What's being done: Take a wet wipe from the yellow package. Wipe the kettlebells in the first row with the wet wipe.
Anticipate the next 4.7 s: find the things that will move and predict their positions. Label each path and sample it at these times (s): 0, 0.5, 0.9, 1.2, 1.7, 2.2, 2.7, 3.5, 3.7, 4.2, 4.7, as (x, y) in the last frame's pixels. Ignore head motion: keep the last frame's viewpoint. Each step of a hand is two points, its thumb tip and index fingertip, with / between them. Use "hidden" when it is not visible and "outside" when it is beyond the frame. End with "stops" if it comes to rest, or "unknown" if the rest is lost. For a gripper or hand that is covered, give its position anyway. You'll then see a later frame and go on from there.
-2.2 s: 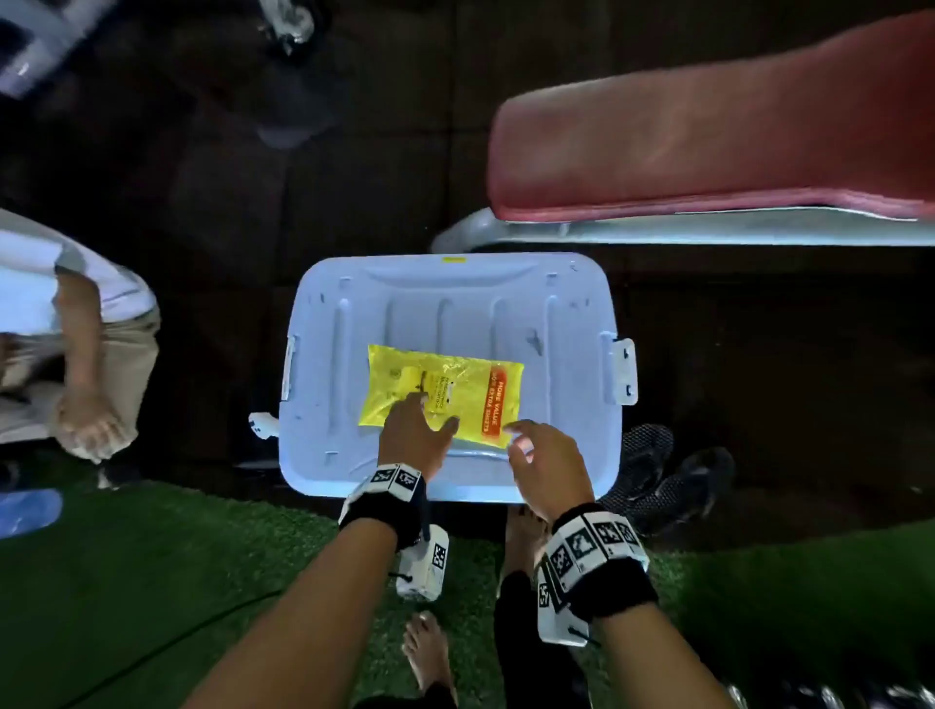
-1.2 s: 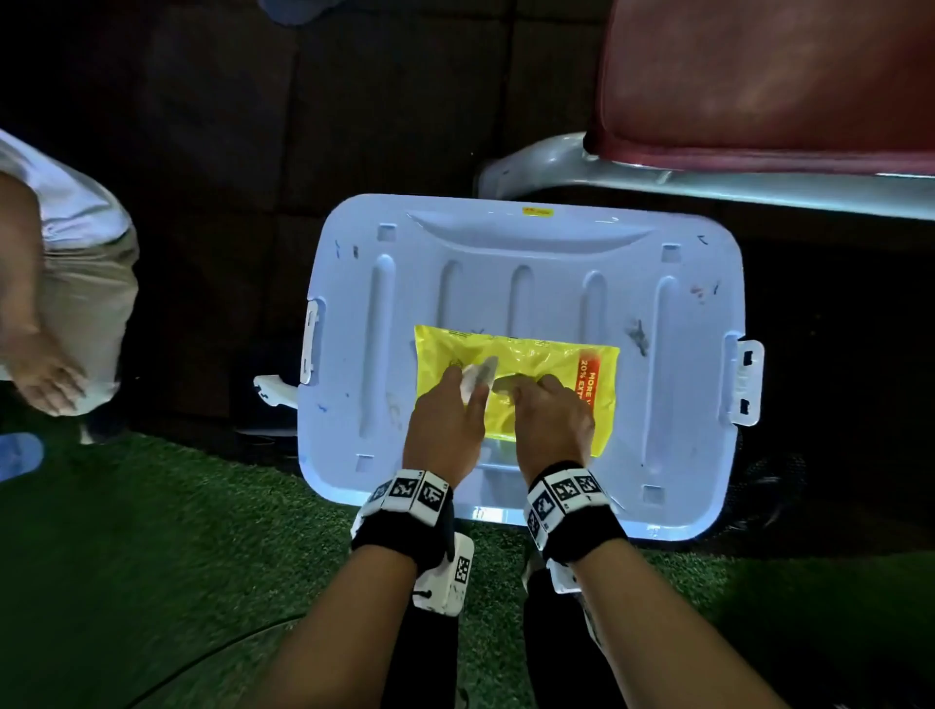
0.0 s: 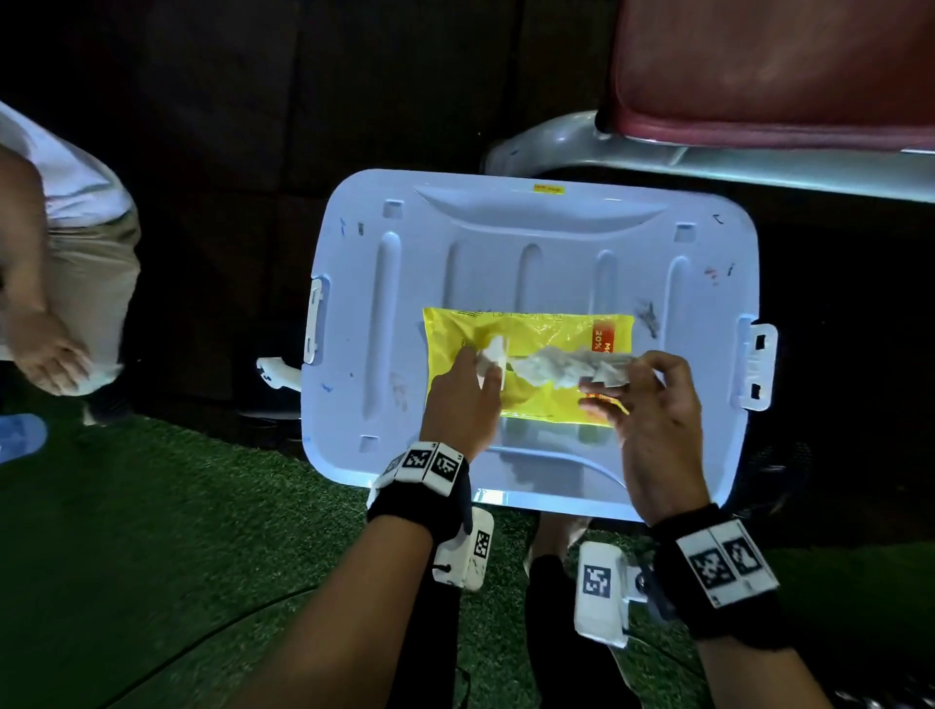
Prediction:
white wet wipe: (570, 367) (603, 373) (647, 389) (706, 459) outside outside outside outside outside outside outside
left hand: (494, 365)/(482, 368) (536, 395)/(532, 368) (555, 424)/(553, 358) (576, 436)/(574, 378) outside (727, 702)/(751, 674) outside/(762, 695) outside/(756, 691) outside/(762, 701) outside/(758, 694) outside/(749, 678)
right hand: (639, 362)/(635, 364) (584, 387)/(586, 366) (636, 387)/(643, 367) (701, 459)/(725, 444) outside outside outside outside outside outside outside

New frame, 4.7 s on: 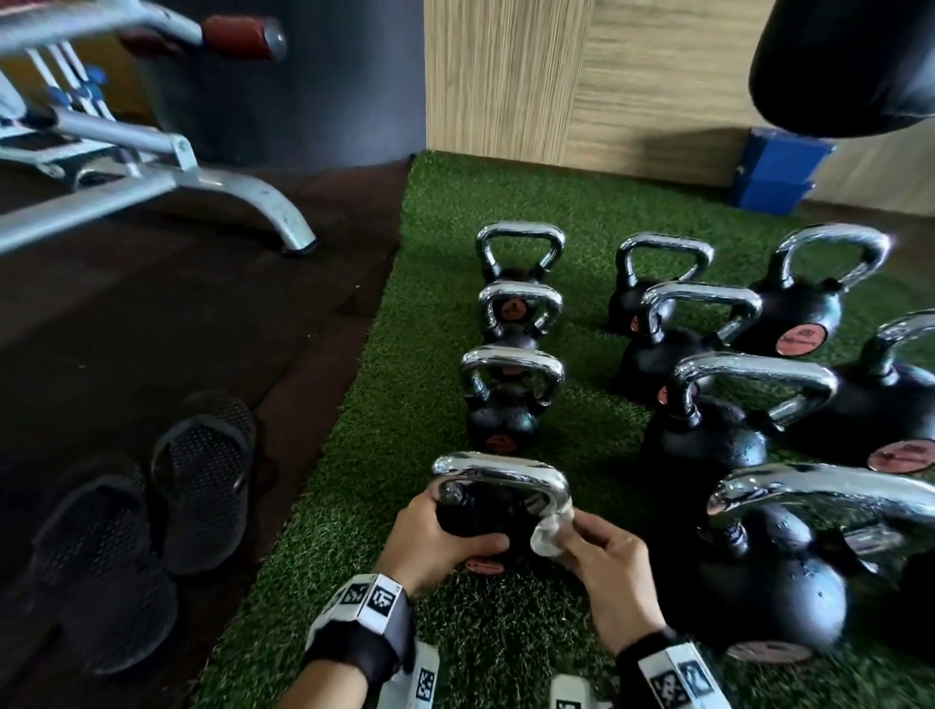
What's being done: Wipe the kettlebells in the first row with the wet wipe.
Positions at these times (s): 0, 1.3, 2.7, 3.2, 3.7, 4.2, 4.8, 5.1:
white wet wipe: (549, 532) (507, 464) (433, 500) (469, 460) (478, 452) (490, 443) (476, 532) (476, 565)
left hand: (509, 546)/(474, 499) (497, 463)/(509, 438) (428, 496)/(433, 473) (472, 462)/(461, 450) (481, 444)/(489, 432) (483, 436)/(488, 420) (476, 526)/(485, 499) (478, 561)/(484, 534)
right hand: (551, 526)/(550, 515) (510, 519)/(523, 504) (512, 517)/(523, 510) (533, 575)/(512, 545) (501, 510)/(512, 483) stops

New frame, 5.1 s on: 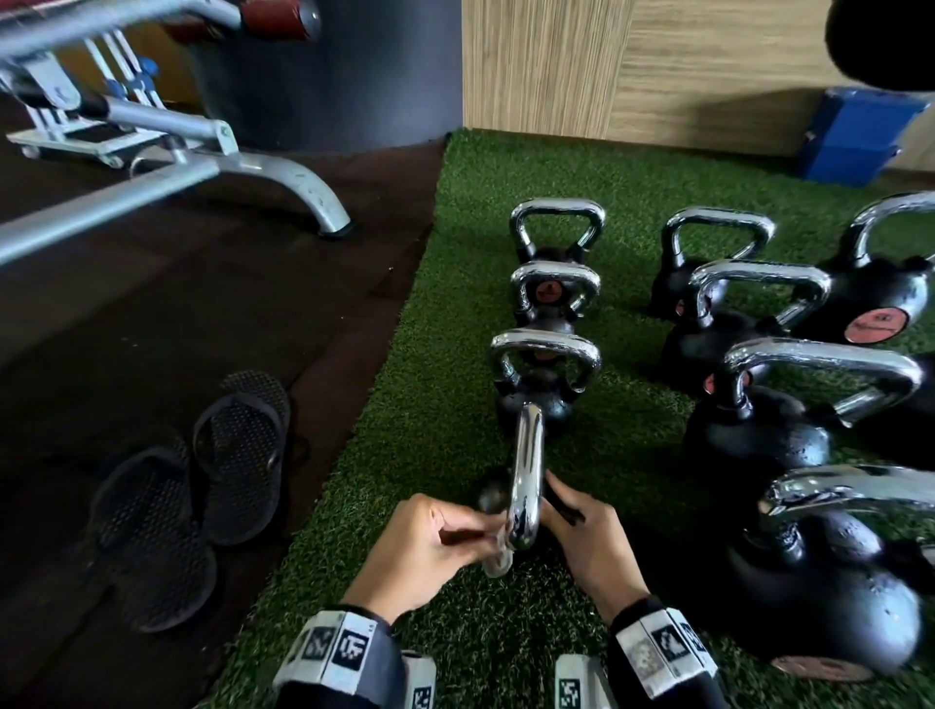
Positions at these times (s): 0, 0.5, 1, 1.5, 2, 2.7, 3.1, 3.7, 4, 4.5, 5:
white wet wipe: (500, 554) (496, 479) (544, 457) (542, 447) (543, 416) (528, 483) (521, 530) (535, 526) (531, 521) (534, 466) (539, 439)
left hand: (502, 549)/(509, 522) (482, 481)/(490, 450) (497, 450)/(518, 425) (550, 573)/(538, 438) (542, 562)/(525, 450) (534, 553)/(532, 469) (527, 552)/(515, 493) (532, 562)/(545, 458) (528, 565)/(546, 466) (529, 563)/(549, 456) (523, 564)/(536, 448)
right hand: (530, 500)/(541, 471) (526, 500)/(528, 459) (541, 476)/(553, 444) (534, 452)/(542, 433) (546, 427)/(540, 401) (531, 492)/(532, 467) (515, 541)/(519, 513) (523, 519)/(510, 527) (518, 511)/(503, 511) (530, 476)/(514, 456) (523, 457)/(540, 434)

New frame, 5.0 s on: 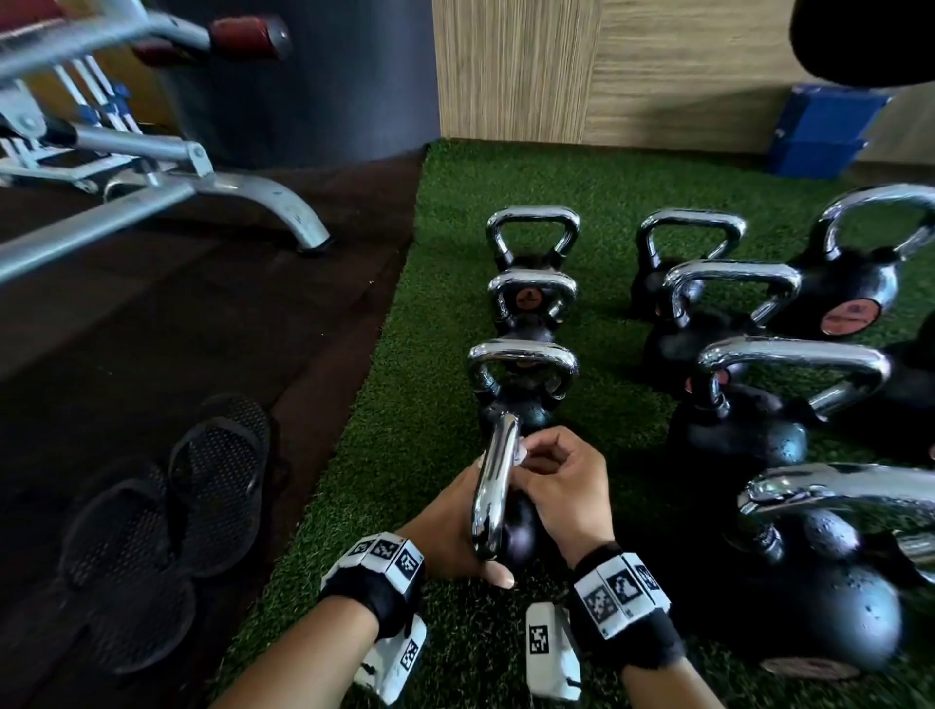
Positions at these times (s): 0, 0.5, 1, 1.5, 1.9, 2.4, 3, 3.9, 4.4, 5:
white wet wipe: (519, 453) (520, 446) (532, 425) (565, 493) (623, 396) (571, 313) (530, 335) (584, 362) (567, 398) (522, 292)
small black kettlebell with chrome handle: (503, 503) (503, 501) (500, 484) (502, 515) (492, 494) stops
small black kettlebell with chrome handle: (520, 384) (520, 384) (520, 384) (520, 384) (520, 384) (520, 384) (511, 383) (521, 387) (518, 398) (523, 335)
left hand: (510, 582)/(517, 462) (511, 581)/(508, 460) (535, 551)/(503, 443) (468, 493)/(540, 435) (480, 422)/(490, 402) (420, 400)/(428, 383) (521, 426)/(506, 395) (524, 413)/(521, 378) (508, 431)/(508, 391) (510, 273)/(527, 285)
right hand: (503, 473)/(520, 448) (513, 448)/(520, 450) (535, 432)/(500, 384) (559, 494)/(559, 466) (605, 406)/(622, 365) (565, 322)/(568, 305) (528, 331)/(523, 331) (583, 363)/(575, 355) (574, 407)/(568, 392) (524, 302)/(545, 276)

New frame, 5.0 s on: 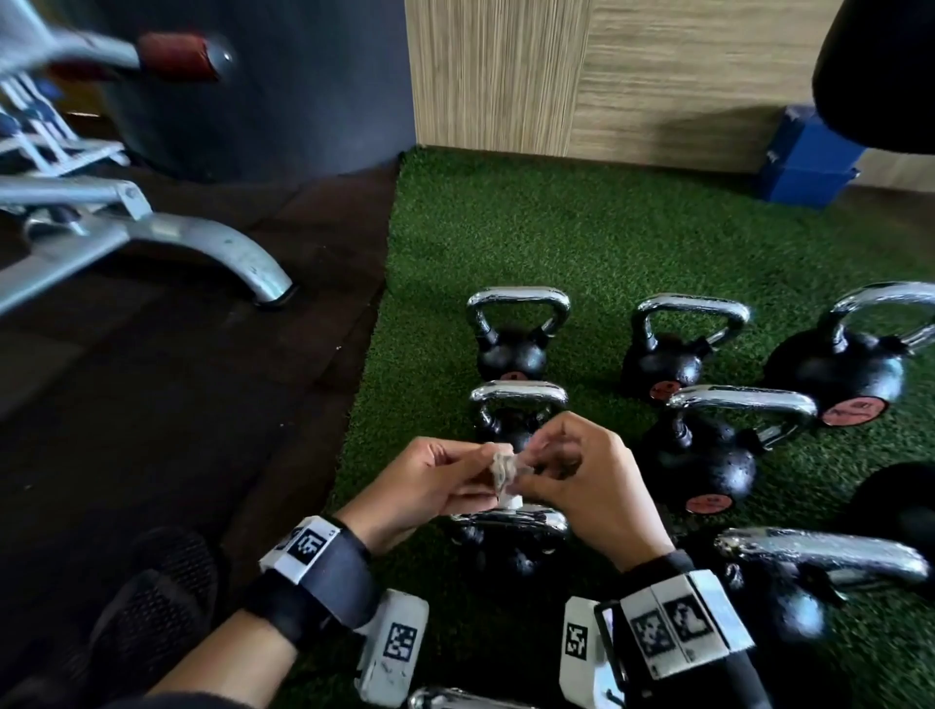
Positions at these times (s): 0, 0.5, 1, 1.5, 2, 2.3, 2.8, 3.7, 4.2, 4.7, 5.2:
white wet wipe: (505, 475) (519, 500) (494, 516) (444, 516) (449, 519) (464, 499) (489, 468) (503, 539) (495, 577) (479, 473) (511, 459)
small black kettlebell with chrome handle: (507, 545) (517, 545) (509, 549) (505, 546) (507, 538) (503, 526) (503, 524) (507, 528) stops
left hand: (492, 453)/(511, 452) (515, 503)/(528, 480) (479, 522)/(501, 490) (440, 529)/(448, 498) (458, 532)/(461, 520) (496, 478)/(496, 471) (496, 477)/(492, 455) (498, 550)/(495, 532) (497, 585)/(497, 573) (469, 488)/(473, 465) (474, 480)/(503, 452)
right hand: (508, 492)/(533, 462) (560, 574)/(557, 530) (523, 565)/(536, 542) (525, 566)/(538, 544) (530, 575)/(541, 551) (536, 570)/(526, 568) (508, 547)/(521, 508) (510, 545)/(524, 507) (508, 545)/(526, 508) (514, 479)/(508, 457) (504, 469)/(507, 454)

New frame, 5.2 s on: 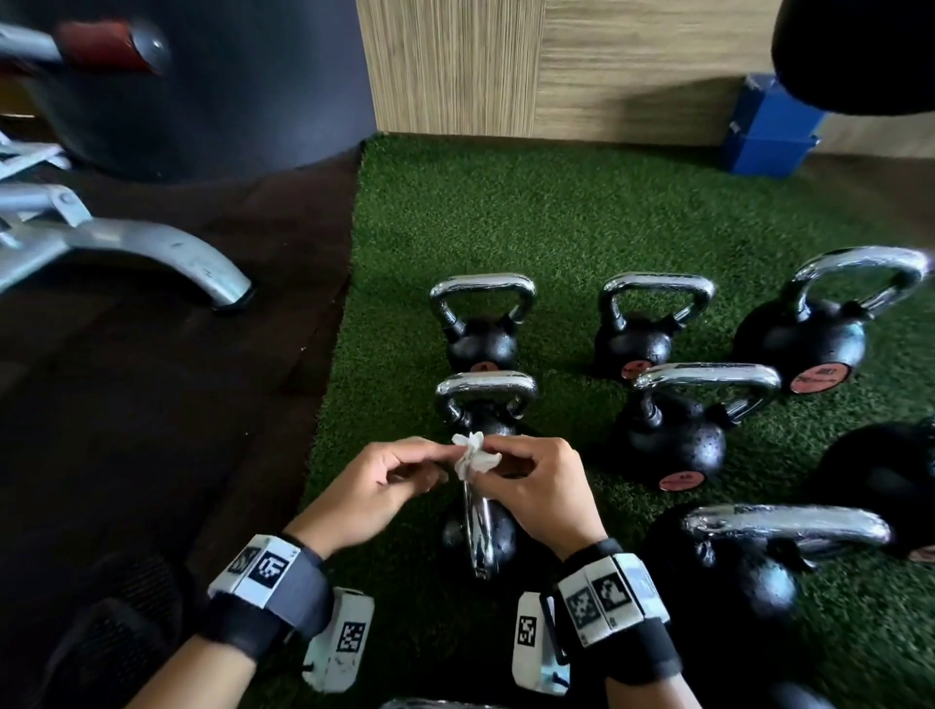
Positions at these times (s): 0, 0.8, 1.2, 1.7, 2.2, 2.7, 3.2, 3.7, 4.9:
white wet wipe: (473, 456) (492, 462) (490, 442) (475, 488) (471, 517) (486, 529) (480, 542) (482, 506) (490, 485)
small black kettlebell with chrome handle: (481, 528) (481, 520) (478, 509) (473, 506) (467, 505) (471, 508) (469, 514) (471, 514) (476, 519)
left hand: (438, 479)/(466, 449) (500, 577)/(480, 477) (495, 566)/(482, 473) (492, 567)/(501, 493) (484, 567)/(476, 548) (488, 571)/(504, 533) (479, 581)/(497, 499) (481, 582)/(502, 501) (484, 580)/(490, 490)
right hand: (467, 467)/(469, 450) (483, 478)/(485, 479) (492, 451)/(488, 450) (479, 499)/(479, 484) (467, 542)/(478, 524) (487, 534)/(481, 532) (483, 542)/(465, 550) (463, 525)/(457, 523) (497, 490)/(486, 487)

